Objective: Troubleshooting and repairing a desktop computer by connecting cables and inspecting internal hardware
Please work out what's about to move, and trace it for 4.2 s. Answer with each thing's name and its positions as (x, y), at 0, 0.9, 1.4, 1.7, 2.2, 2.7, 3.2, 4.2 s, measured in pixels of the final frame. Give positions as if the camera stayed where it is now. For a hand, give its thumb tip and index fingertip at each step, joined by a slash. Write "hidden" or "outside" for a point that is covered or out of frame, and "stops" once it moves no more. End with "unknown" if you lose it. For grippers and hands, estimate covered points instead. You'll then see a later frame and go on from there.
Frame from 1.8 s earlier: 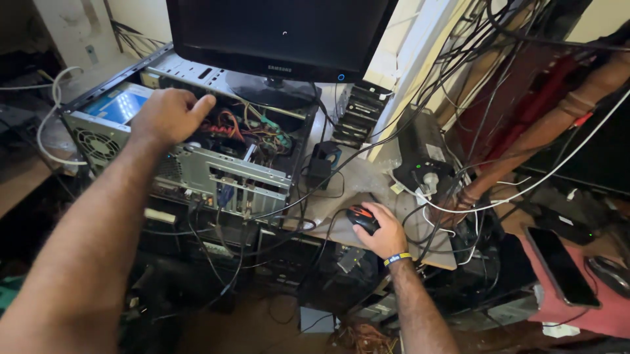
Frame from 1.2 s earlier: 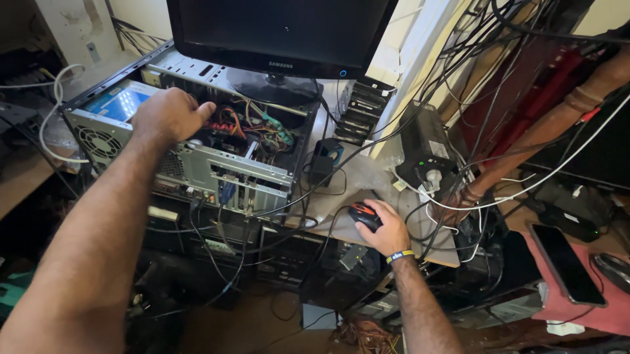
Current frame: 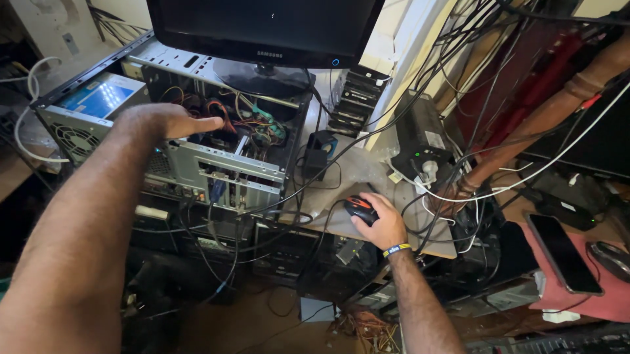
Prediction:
left hand: (225, 125)/(189, 135) (224, 113)/(191, 115) (225, 114)/(190, 119) (224, 115)/(190, 118) (231, 119)/(187, 131) (234, 118)/(186, 133) (226, 124)/(195, 131) (185, 84)/(189, 109)

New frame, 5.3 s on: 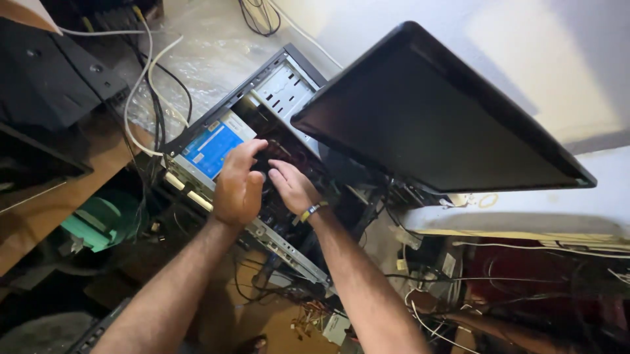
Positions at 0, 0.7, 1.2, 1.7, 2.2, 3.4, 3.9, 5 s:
left hand: (258, 179)/(265, 141) (182, 171)/(213, 129) (122, 208)/(159, 180) (171, 173)/(199, 165) (171, 159)/(173, 154) (143, 188)/(153, 183) (185, 298)/(193, 283) (281, 335)/(285, 320)
right hand: (271, 170)/(268, 160) (264, 162)/(246, 174) (248, 149)/(225, 173) (244, 155)/(222, 181) (238, 156)/(221, 181) (277, 165)/(268, 145) (338, 322)/(339, 298) unknown

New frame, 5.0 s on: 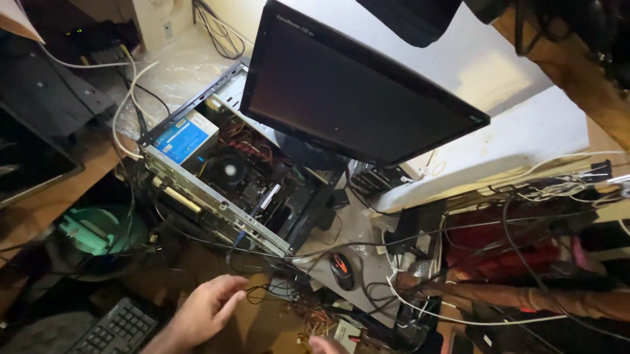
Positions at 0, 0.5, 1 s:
left hand: (243, 292)/(248, 282) (257, 232)/(255, 193) (263, 237)/(254, 210)

